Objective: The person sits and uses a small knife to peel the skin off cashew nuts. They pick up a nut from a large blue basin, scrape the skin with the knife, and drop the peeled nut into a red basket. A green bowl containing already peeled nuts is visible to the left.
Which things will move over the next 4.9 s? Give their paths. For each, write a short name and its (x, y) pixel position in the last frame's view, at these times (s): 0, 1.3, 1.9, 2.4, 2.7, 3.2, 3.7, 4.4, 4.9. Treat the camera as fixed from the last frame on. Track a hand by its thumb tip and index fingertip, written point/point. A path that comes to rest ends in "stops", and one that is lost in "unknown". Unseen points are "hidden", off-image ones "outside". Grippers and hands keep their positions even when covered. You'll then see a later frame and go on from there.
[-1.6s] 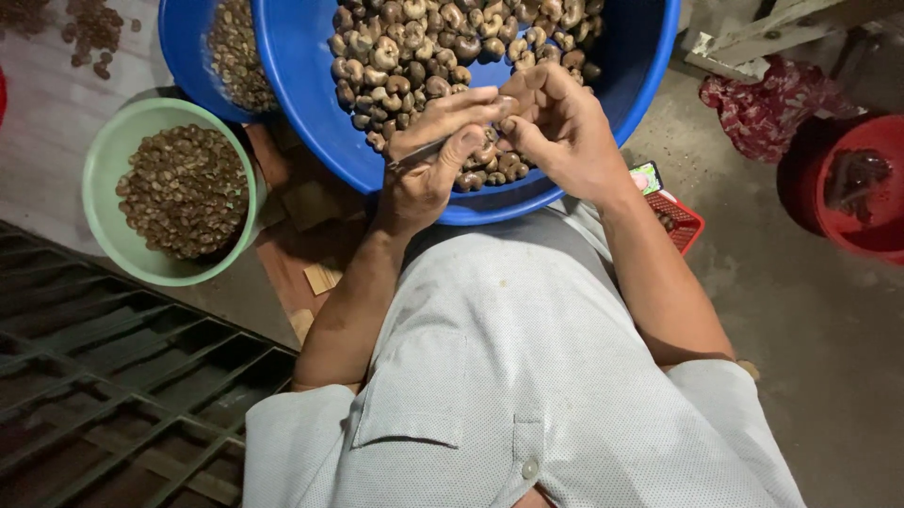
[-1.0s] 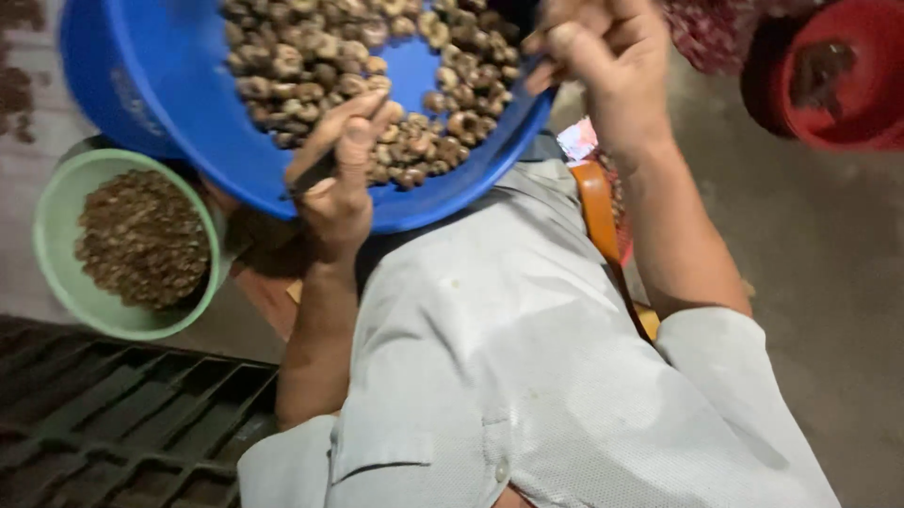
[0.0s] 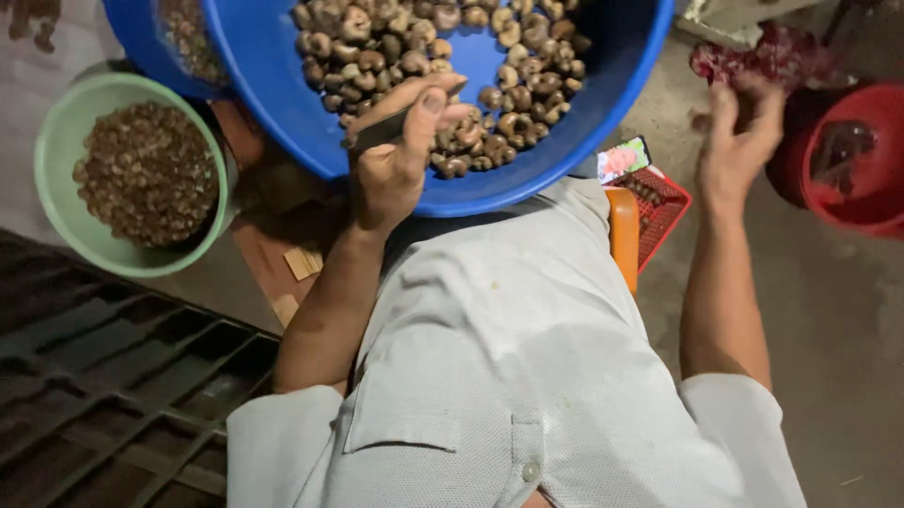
small dark knife: (384, 130) (335, 114) (405, 146) (392, 143) (383, 138) (381, 133) (376, 130) (375, 133) (376, 146)
cashew nut: hidden (438, 84) (482, 70) (475, 68) (469, 72) (467, 82) (456, 91) (468, 71) (481, 77)
left hand: (436, 98)/(457, 81) (378, 73)/(401, 45) (454, 117)/(466, 74) (446, 112)/(462, 76) (439, 104)/(456, 72) (433, 108)/(456, 83) (423, 107)/(445, 81) (429, 114)/(450, 81) (429, 118)/(444, 81)
right hand: (720, 95)/(730, 88) (438, 94)/(456, 100) (487, 85)/(463, 62) (485, 87)/(467, 57) (480, 86)/(483, 79) (474, 96)/(491, 88) (469, 99)/(485, 91) (488, 81)/(481, 70) (514, 80)/(495, 72)

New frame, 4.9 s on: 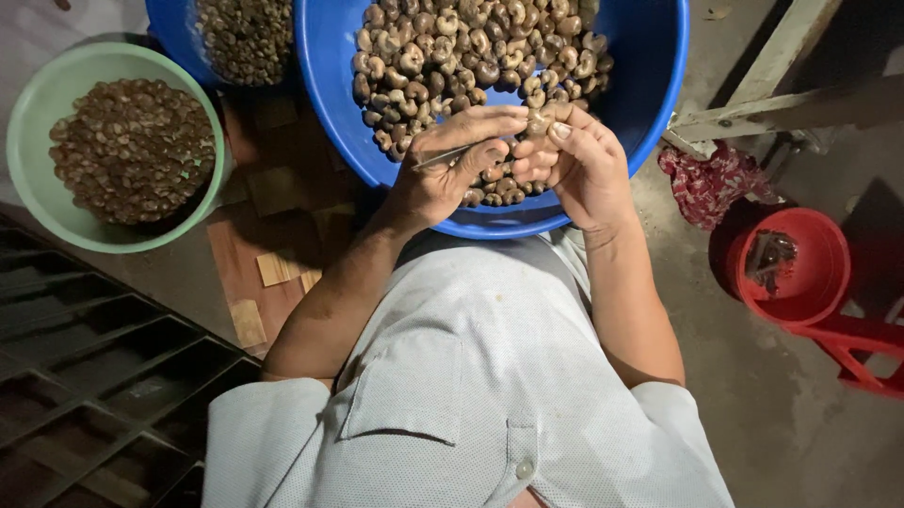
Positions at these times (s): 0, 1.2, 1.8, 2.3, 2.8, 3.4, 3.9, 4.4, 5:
cashew nut: (538, 121) (539, 115) (521, 132) (601, 127) hidden hidden hidden hidden hidden
left hand: (500, 142)/(518, 116) (505, 146)/(522, 125) (508, 137)/(526, 121) (495, 130)/(508, 115) (492, 126)/(503, 117) (498, 126)/(512, 114) (492, 125)/(508, 116) (489, 123)/(509, 107) (510, 140)/(525, 125)
right hand: (557, 132)/(540, 122) (543, 125)/(539, 98) (519, 144)/(533, 120) (607, 138)/(627, 128) (609, 267)/(608, 275) (690, 121)/(671, 119) (514, 148)/(520, 151) (528, 134)/(526, 108) (539, 139)/(529, 109)

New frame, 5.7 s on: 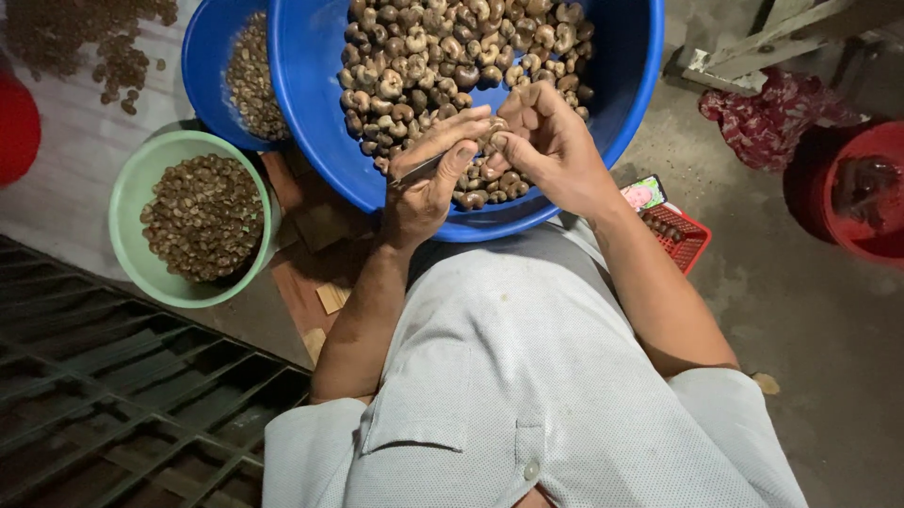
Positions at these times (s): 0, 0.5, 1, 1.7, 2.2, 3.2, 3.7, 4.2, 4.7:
left hand: (470, 144)/(488, 125) (474, 146)/(489, 125) (470, 150)/(490, 130) (470, 152)/(488, 132) (474, 152)/(492, 129) (465, 149)/(484, 131) (464, 147)/(483, 128) (467, 156)/(486, 129) (465, 162)/(485, 134)
right hand: (497, 135)/(506, 123) (498, 133)/(517, 128) (496, 141)/(507, 122) (488, 151)/(495, 124) (499, 136)/(512, 126) (496, 142)/(488, 107) (489, 148)/(501, 132) (494, 145)/(496, 120) (502, 136)/(493, 130)

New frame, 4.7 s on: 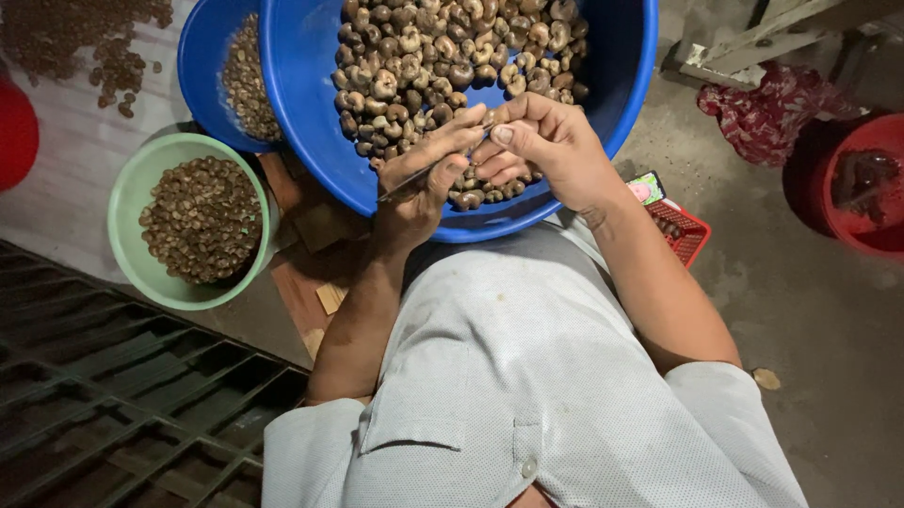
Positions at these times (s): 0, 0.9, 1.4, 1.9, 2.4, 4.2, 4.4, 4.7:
small dark knife: (412, 181) (409, 175) (416, 177) (413, 178) (416, 180) (408, 165) stops
left hand: (459, 161)/(478, 132) (458, 150)/(474, 127) (466, 163)/(484, 139) (463, 159)/(479, 136) (465, 162)/(481, 140) (440, 142)/(453, 122) stops
right hand: (496, 134)/(487, 128) (493, 134)/(493, 118) (498, 139)/(486, 104) (498, 142)/(482, 106) (497, 149)/(485, 111) (511, 69)/(537, 68) (496, 76)/(487, 63) (496, 93)/(476, 62)

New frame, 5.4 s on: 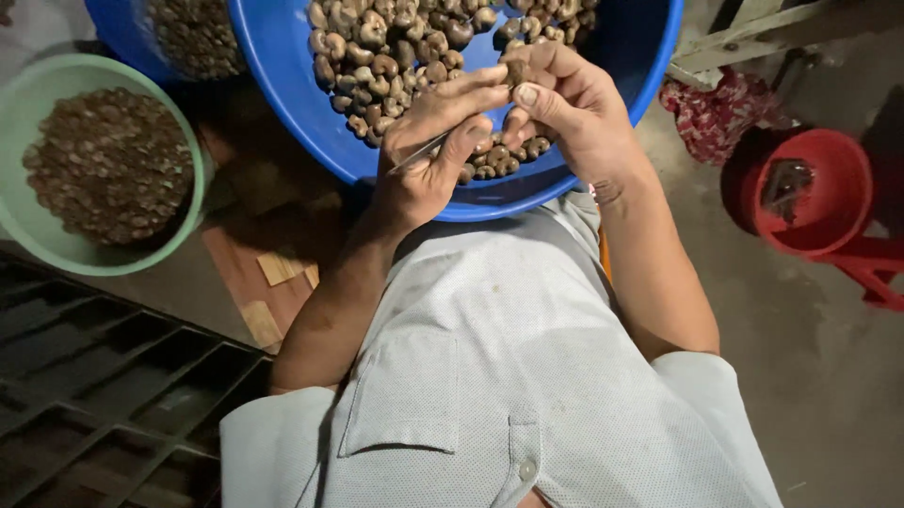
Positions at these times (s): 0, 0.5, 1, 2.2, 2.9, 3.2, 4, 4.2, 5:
small dark knife: (420, 152) (448, 141) (446, 153) (441, 151) (444, 156) (440, 149) (440, 150) (441, 151) (451, 143)
cashew nut: (517, 73) (545, 75) (535, 82) (534, 92) (537, 96) (529, 94) (530, 92) (526, 94) (669, 118)
left hand: (482, 124)/(501, 92) (505, 112)/(526, 88) (509, 128)/(527, 95) (497, 121)/(515, 93) (503, 127)/(521, 99) (499, 122)/(515, 95) (497, 119)/(512, 94) (498, 120)/(516, 95) (499, 117)/(514, 106)
right hand: (519, 92)/(508, 68) (537, 93)/(532, 51) (538, 103)/(538, 59) (532, 113)/(533, 85) (528, 114)/(539, 85) (521, 112)/(537, 86) (528, 103)/(533, 83) (518, 110)/(536, 91) (668, 120)/(691, 117)

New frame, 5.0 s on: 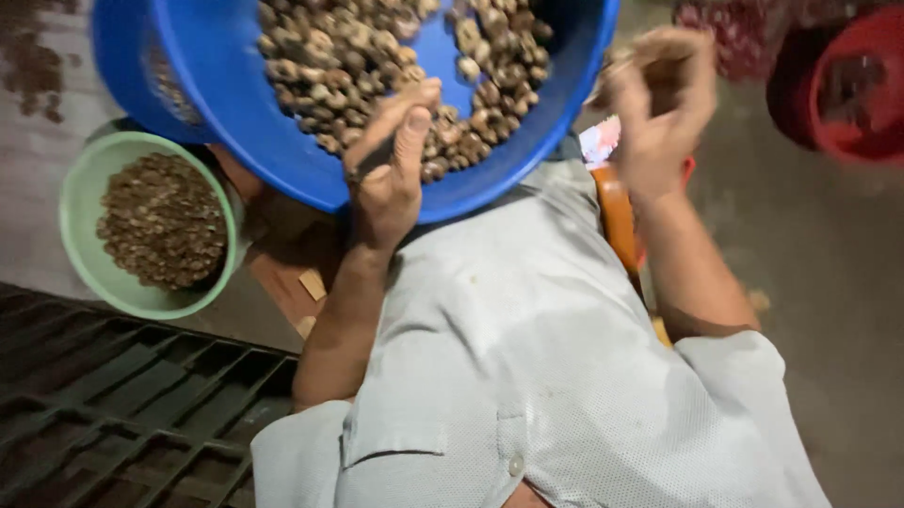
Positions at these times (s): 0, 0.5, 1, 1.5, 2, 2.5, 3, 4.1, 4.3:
small dark knife: (379, 155) (408, 151) (410, 153) (446, 197) (476, 234) (475, 255) (467, 235) hidden hidden
left hand: (418, 118)/(435, 102) (453, 115)/(470, 104) (433, 129)/(450, 82) (495, 156)/(488, 109) (503, 196)/(531, 157) (524, 231)/(542, 190) (500, 210)/(504, 160) (418, 176)/(456, 125) (421, 170)/(458, 121)
right hand: (615, 69)/(640, 59) (643, 197)/(654, 201) (665, 164)/(677, 167) outside (370, 105)/(380, 127) (401, 176)/(363, 166) (406, 149)/(386, 152) (385, 122)/(368, 60) (389, 122)/(369, 62)

